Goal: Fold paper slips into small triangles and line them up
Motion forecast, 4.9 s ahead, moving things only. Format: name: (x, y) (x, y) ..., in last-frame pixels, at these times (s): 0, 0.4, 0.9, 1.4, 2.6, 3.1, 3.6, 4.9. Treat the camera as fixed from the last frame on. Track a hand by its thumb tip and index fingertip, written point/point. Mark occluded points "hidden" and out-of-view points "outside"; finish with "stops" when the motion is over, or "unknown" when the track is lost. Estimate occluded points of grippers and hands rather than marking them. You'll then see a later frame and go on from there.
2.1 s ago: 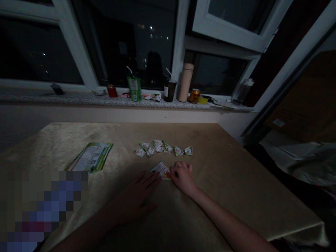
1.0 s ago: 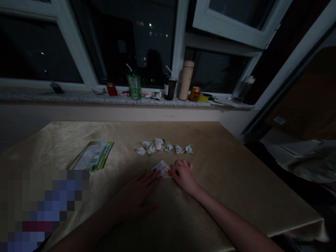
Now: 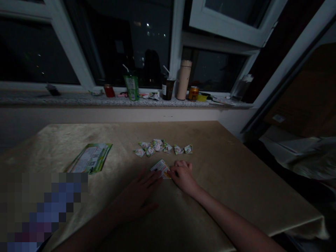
left hand: (157, 205)/(164, 180) (157, 205)/(165, 179) (157, 205)/(165, 178) (158, 209)/(166, 180) (162, 206)/(166, 180) (163, 207)/(166, 180) (162, 211)/(165, 181) (158, 193)/(163, 178)
right hand: (169, 171)/(171, 176) (164, 178)/(173, 176) (164, 178)/(173, 176) (165, 178)/(173, 177) (171, 179)/(174, 172) (173, 179)/(174, 174) (174, 180)/(175, 175) (168, 175)/(165, 174)

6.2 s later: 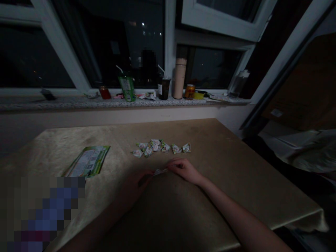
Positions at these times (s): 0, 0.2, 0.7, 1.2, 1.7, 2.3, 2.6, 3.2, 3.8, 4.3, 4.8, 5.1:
left hand: (151, 177)/(154, 175) (150, 179)/(154, 177) (150, 177)/(153, 172) (151, 177)/(150, 161) (153, 182)/(158, 174) (158, 195)/(165, 177) (163, 204)/(170, 181) (160, 199)/(167, 180) (159, 192)/(164, 180) (156, 186)/(165, 179) (154, 189)/(158, 168) (155, 190)/(162, 172)
right hand: (168, 167)/(165, 171) (168, 167)/(165, 168) (164, 175)/(163, 175) (165, 169)/(164, 170) (166, 172)/(163, 164) (167, 173)/(164, 166) (168, 173)/(164, 167) (171, 180)/(165, 175) (166, 185)/(164, 178) (165, 182)/(167, 179) (163, 174)/(168, 175) (164, 173)/(168, 174)

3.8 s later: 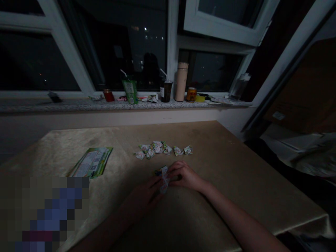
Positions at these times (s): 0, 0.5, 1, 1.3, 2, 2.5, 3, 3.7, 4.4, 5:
left hand: (161, 194)/(166, 182) (158, 188)/(167, 180) (156, 191)/(161, 170) (157, 191)/(164, 174) (167, 204)/(168, 178) (164, 207)/(168, 178) (165, 207)/(168, 179) stops
right hand: (168, 187)/(166, 180) (167, 184)/(169, 181) (165, 176)/(170, 176) (166, 174)/(170, 176) (166, 174)/(171, 175) (166, 175)/(170, 176) (167, 174)/(170, 175) (172, 172)/(175, 173) (171, 177)/(175, 174) (169, 177)/(175, 175)

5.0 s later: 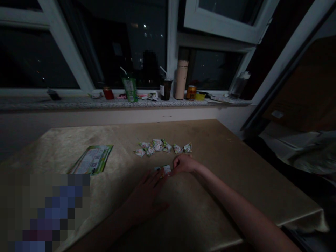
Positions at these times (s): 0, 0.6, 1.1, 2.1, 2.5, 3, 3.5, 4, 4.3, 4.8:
left hand: (167, 205)/(169, 177) (167, 205)/(168, 176) (167, 205)/(169, 177) (167, 208)/(168, 176) (167, 207)/(166, 177) (161, 204)/(165, 178) (157, 196)/(163, 180) (156, 194)/(162, 181) (154, 193)/(159, 183) (153, 190)/(160, 183)
right hand: (169, 174)/(175, 172) (171, 175)/(176, 172) (169, 175)/(176, 172) (165, 179)/(171, 178) (166, 183)/(172, 178) (161, 184)/(170, 180) (158, 183)/(168, 180) (159, 182)/(168, 181) (157, 185)/(168, 180) (159, 181)/(169, 179)

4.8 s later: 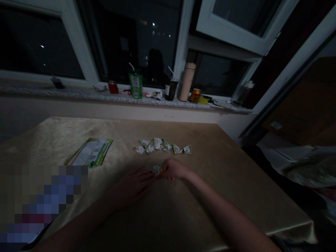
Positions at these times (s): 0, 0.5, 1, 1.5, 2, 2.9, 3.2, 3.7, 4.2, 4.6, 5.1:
printed paper slip: (158, 170) (161, 171) (161, 172) (159, 174) (161, 171) (162, 174) (162, 174) (162, 175) (161, 176) (161, 177) (159, 179)
left hand: (150, 188)/(158, 181) (150, 187)/(158, 181) (156, 177)/(159, 163) (156, 179)/(159, 173) (153, 179)/(163, 179) (156, 205)/(166, 179) stops
right hand: (156, 179)/(166, 179) (167, 173)/(166, 171) (165, 176)/(163, 174) (165, 178)/(158, 173) (169, 176)/(162, 172) (169, 175)/(167, 161) (166, 179)/(163, 166) (167, 183)/(163, 167) (166, 184)/(162, 170) (167, 191)/(162, 170) (168, 193)/(161, 171)

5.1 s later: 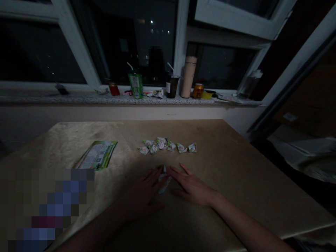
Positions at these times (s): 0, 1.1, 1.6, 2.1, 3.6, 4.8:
right hand: (174, 194)/(166, 171) (175, 183)/(170, 169) (175, 184)/(169, 174) (176, 186)/(170, 178) (173, 182)/(166, 180) (166, 186)/(163, 172)

